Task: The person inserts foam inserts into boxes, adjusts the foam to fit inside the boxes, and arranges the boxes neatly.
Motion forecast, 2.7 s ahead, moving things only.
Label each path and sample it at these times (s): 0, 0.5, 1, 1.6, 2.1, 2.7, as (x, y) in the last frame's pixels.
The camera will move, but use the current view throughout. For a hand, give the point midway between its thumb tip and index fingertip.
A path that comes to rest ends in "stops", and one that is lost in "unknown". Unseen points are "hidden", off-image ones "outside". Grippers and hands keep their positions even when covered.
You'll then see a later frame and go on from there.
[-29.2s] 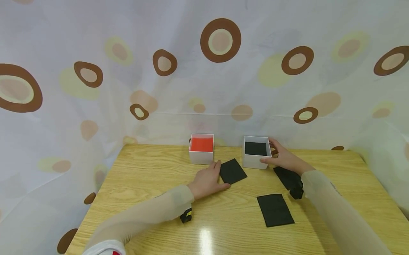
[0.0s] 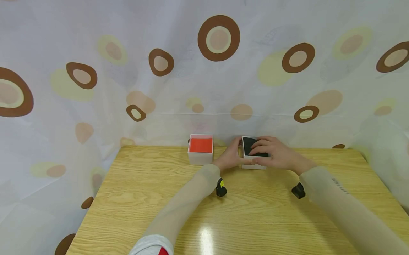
right hand: (255, 156) (250, 157) (250, 158) (251, 153) (250, 146) (257, 142)

